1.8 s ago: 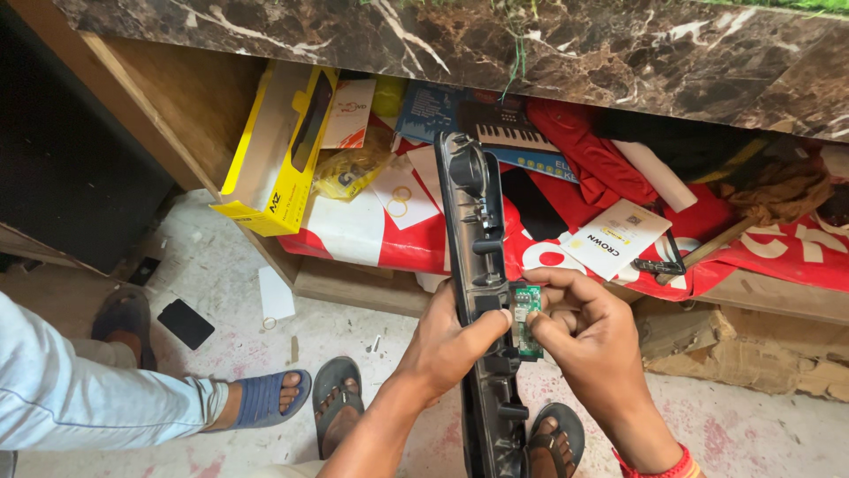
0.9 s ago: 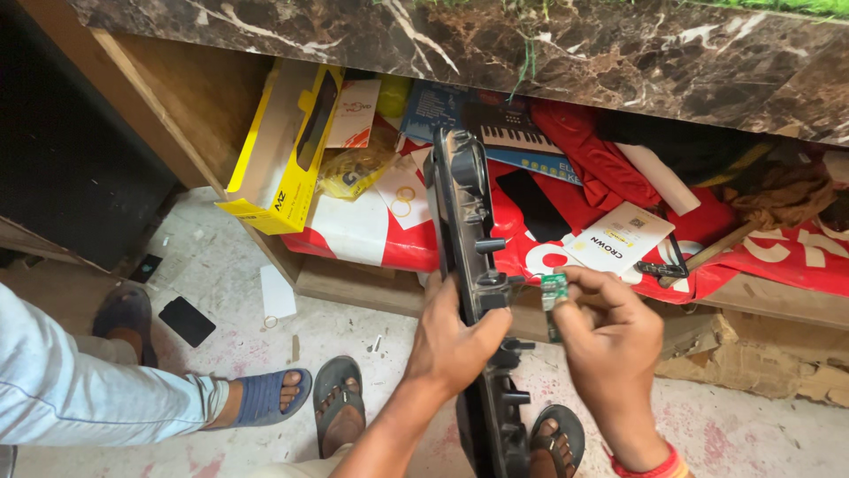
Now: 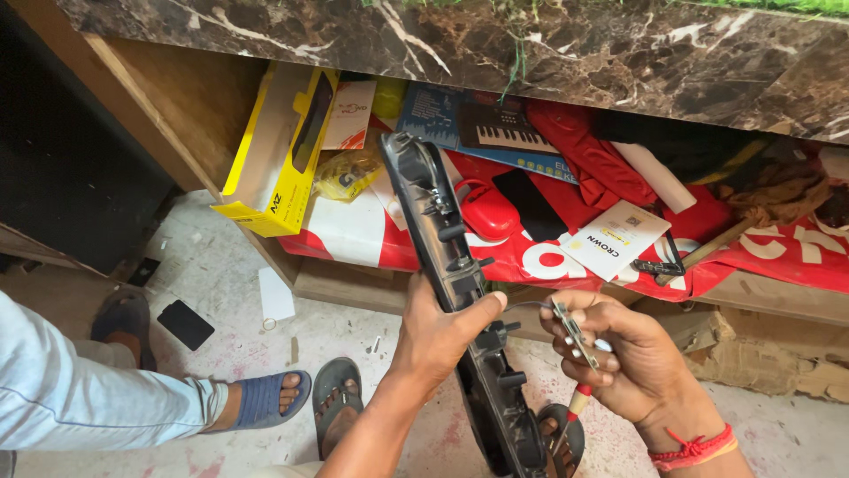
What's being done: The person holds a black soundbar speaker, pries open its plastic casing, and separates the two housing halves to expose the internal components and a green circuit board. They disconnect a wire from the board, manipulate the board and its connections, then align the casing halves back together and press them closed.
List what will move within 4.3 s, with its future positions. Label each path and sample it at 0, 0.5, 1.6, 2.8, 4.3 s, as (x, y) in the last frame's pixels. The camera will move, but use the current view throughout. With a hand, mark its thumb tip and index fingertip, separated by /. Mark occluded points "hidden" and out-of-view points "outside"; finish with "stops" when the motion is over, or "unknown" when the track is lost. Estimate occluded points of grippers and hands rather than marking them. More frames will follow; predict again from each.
black soundbar inner panel: (462, 305) (471, 308) (450, 303) (476, 313) (483, 320)
black soundbar outer shell: (459, 316) (463, 316) (450, 313) (478, 320) (495, 320)
small green circuit board: (574, 333) (584, 310) (564, 278) (543, 310) (562, 286)
red-handled screwdriver: (578, 401) (573, 391) (573, 392) (581, 375) (591, 370)
left hand: (499, 299)/(474, 287) (490, 307)/(484, 291) (468, 287)/(465, 282) (497, 309)/(491, 300) (511, 324)/(503, 324)
right hand: (582, 317)/(550, 316) (592, 299)/(551, 287) (610, 264)/(559, 295) (554, 282)/(551, 322) (581, 275)/(576, 298)

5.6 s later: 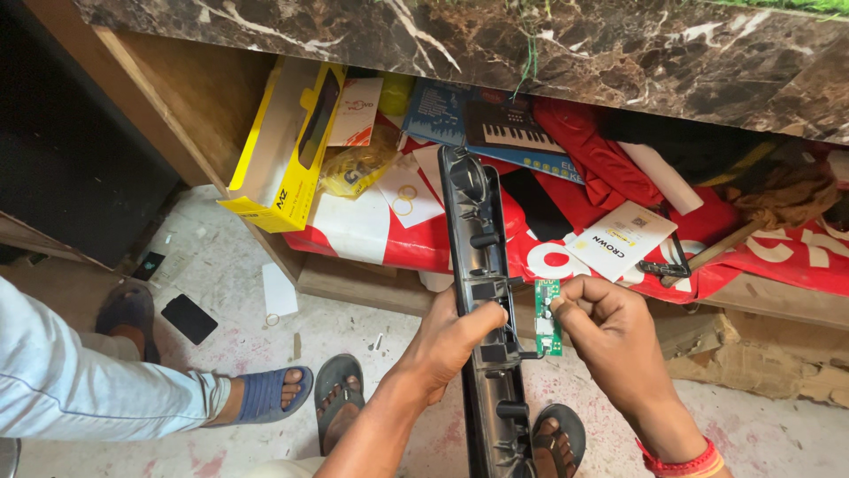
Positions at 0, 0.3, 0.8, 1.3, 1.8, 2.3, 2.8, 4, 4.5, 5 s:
black soundbar inner panel: (484, 319) (483, 318) (484, 314) (477, 309) (477, 304) (462, 307) (458, 306) (478, 315) (460, 313) (454, 306)
black soundbar outer shell: (492, 319) (490, 318) (469, 319) (475, 317) (474, 313) (470, 309) (466, 309) (485, 317) (504, 311) (515, 301)
small green circuit board: (548, 317) (541, 320) (527, 316) (516, 311) (509, 301) (490, 286) (487, 282) (509, 314) (496, 292) (488, 290)
red-handled screwdriver: hidden hidden hidden (591, 385) (589, 389) (581, 383) (574, 377) (572, 385) (591, 383) hidden
left hand: (498, 314)/(503, 302) (499, 307)/(504, 295) (500, 304)/(503, 289) (494, 300)/(496, 283) (484, 291)/(489, 280) (462, 279)/(469, 268) (461, 276)/(466, 269) (482, 306)/(493, 283) (453, 282)/(486, 288) (436, 272)/(485, 267)
right hand: (558, 304)/(556, 318) (549, 307)/(549, 320) (539, 308)/(531, 309) (536, 327)/(524, 311) (538, 321)/(525, 314) (511, 327)/(514, 319) (528, 307)/(527, 305) (524, 324)/(522, 319) (565, 281)/(544, 295) (510, 324)/(497, 294)

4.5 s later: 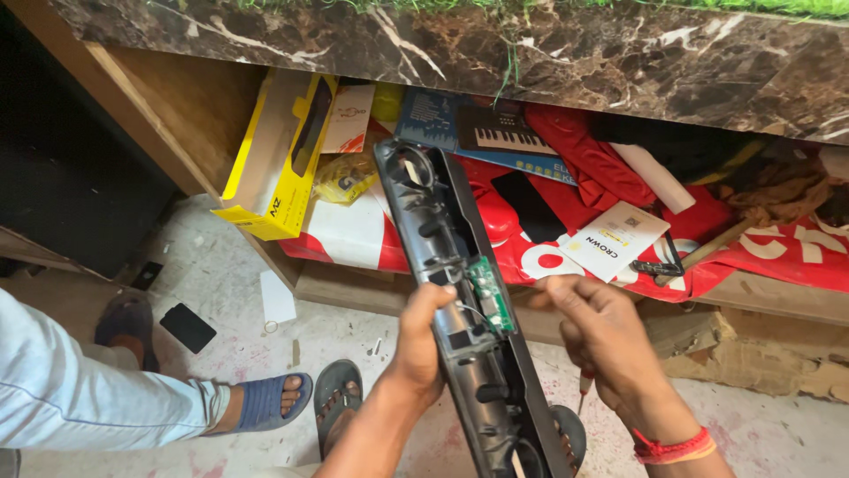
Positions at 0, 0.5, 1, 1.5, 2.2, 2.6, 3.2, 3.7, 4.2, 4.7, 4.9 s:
black soundbar inner panel: (454, 316) (448, 309) (438, 302) (456, 300) (441, 299) (442, 298) (467, 314) (469, 313) (471, 313) (465, 310) (461, 310)
black soundbar outer shell: (497, 313) (508, 303) (518, 286) (507, 293) (519, 284) (522, 283) (505, 324) (460, 324) (453, 324) (450, 324) (444, 320)
small green circuit board: (490, 295) (481, 293) (473, 274) (482, 290) (475, 280) (479, 283) (507, 307) (507, 313) (508, 311) (540, 290) (531, 292)
red-handled screwdriver: (585, 382) hidden hidden hidden hidden hidden hidden (556, 378) (560, 374) (561, 371) (565, 376)
left hand: (447, 285)/(479, 291) (429, 276)/(478, 270) (438, 264)/(454, 268) (461, 282)/(452, 281) (438, 268)/(457, 269) (437, 269)/(461, 268) (460, 285)/(492, 297) (474, 296)/(484, 300) (475, 299)/(482, 301) (466, 293)/(474, 299) (462, 287)/(468, 297)
right hand: (557, 283)/(538, 297) (503, 326)/(491, 297) (531, 303)/(522, 281) (495, 325)/(501, 289) (537, 300)/(508, 287) (543, 302)/(509, 292) (513, 311)/(491, 309) (523, 309)/(515, 312) (517, 318)/(515, 319) (542, 302)/(543, 293) (547, 301)/(541, 295)

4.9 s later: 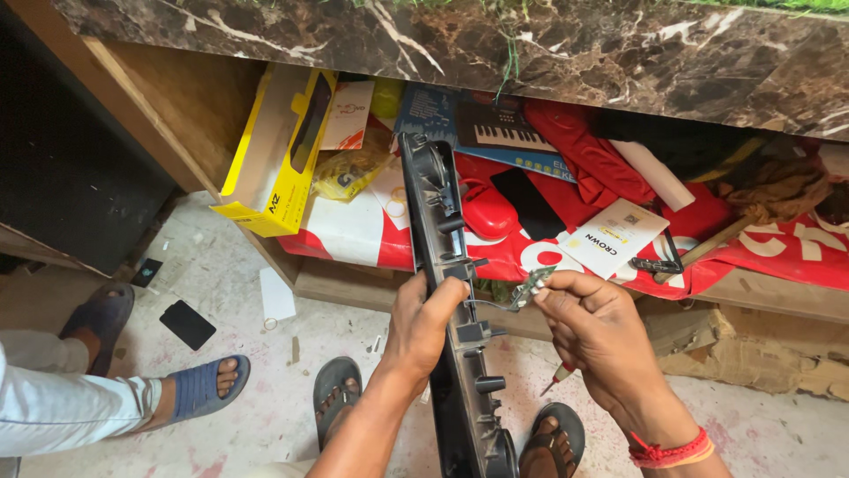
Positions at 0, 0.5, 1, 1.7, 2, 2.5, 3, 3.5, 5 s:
small green circuit board: (529, 288) (523, 306) (520, 302) (533, 292) (535, 292) (518, 305) (522, 297) (527, 293) (513, 301)
left hand: (460, 283)/(466, 293) (458, 282)/(464, 290) (466, 289)/(470, 297) (473, 294)/(475, 291) (478, 301)/(473, 285) (466, 286)/(461, 281) stops
right hand: (545, 297)/(538, 291) (538, 295)/(521, 292) (536, 304)/(533, 293) (553, 291)/(544, 285) (557, 291)/(547, 283) (536, 308)/(528, 290) (537, 296)/(531, 287) (546, 290)/(541, 283) (526, 306)/(525, 281)

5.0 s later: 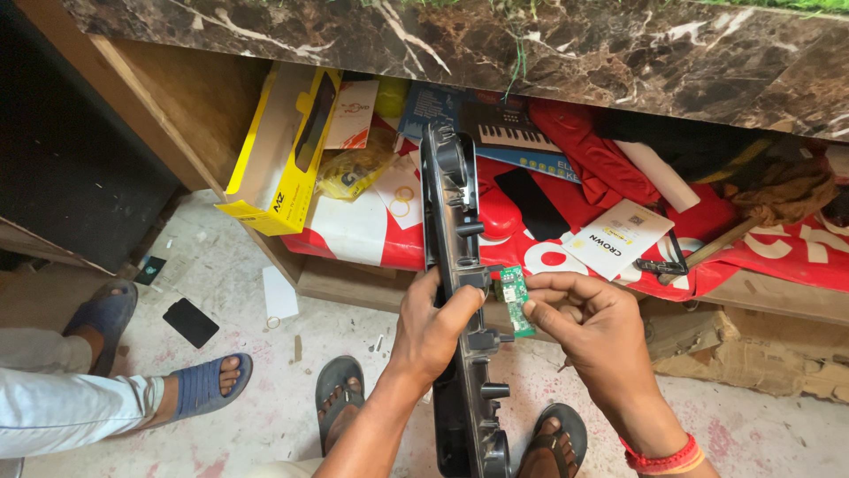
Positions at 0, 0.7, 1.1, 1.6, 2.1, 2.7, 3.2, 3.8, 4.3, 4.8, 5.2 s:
black soundbar inner panel: (467, 303) (467, 303) (467, 303) (469, 306) (472, 310) (452, 308) (428, 299) (438, 298) (428, 287) (440, 289) (443, 288)
black soundbar outer shell: (451, 313) (452, 314) (452, 314) (455, 314) (458, 315) (501, 299) (501, 287) (536, 279) (533, 278) stops
small green circuit board: (517, 301) (504, 305) (502, 304) (504, 310) (505, 313) (482, 284) (452, 281) (464, 265) (462, 271) (475, 281) (474, 277)
red-handled screwdriver: (568, 362) (561, 364) (566, 373) (565, 379) (564, 380) (571, 387) hidden hidden hidden hidden hidden
left hand: (474, 290)/(479, 292) (475, 292)/(482, 288) (474, 293)/(482, 288) (475, 297)/(484, 290) (477, 299)/(488, 294) (439, 274)/(484, 277) (404, 266)/(458, 268) (426, 256)/(454, 267) (421, 246)/(461, 250) (398, 231)/(462, 244) (390, 231)/(472, 247)
right hand: (530, 307)/(529, 282) (521, 312)/(520, 289) (530, 309)/(523, 297) (522, 317)/(517, 310) (519, 321)/(515, 313) (536, 287)/(516, 315) (527, 309)/(483, 313) (539, 286)/(516, 293) (533, 291)/(517, 290) stops

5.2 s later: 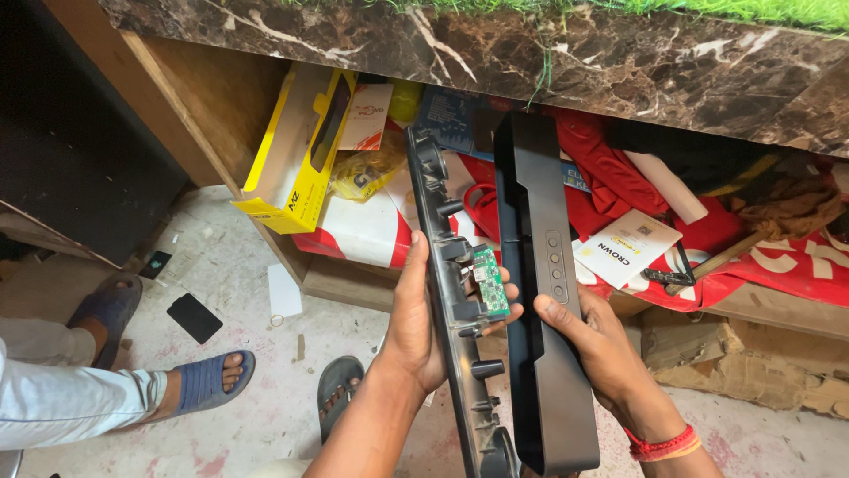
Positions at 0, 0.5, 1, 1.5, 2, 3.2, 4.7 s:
black soundbar inner panel: (459, 292) (452, 292) (449, 295) (441, 295) (458, 306) (469, 315) (462, 319)
black soundbar outer shell: (541, 284) (540, 284) (540, 285) (549, 283) (542, 288) (513, 285) (508, 286)
small green circuit board: (490, 281) (486, 288) (489, 294) (481, 298) (500, 320) (506, 320) (506, 325)
left hand: (409, 234)/(488, 252) (412, 235)/(482, 260) (415, 237)/(485, 258) (390, 239)/(489, 254) (420, 239)/(517, 266) (435, 260)/(502, 281) (425, 268)/(493, 284)
right hand: (545, 296)/(527, 296) (542, 297)/(525, 296) (542, 299)/(525, 295) (558, 303)/(533, 288) (553, 307)/(528, 291) (525, 333)/(524, 319) (515, 344)/(519, 326)

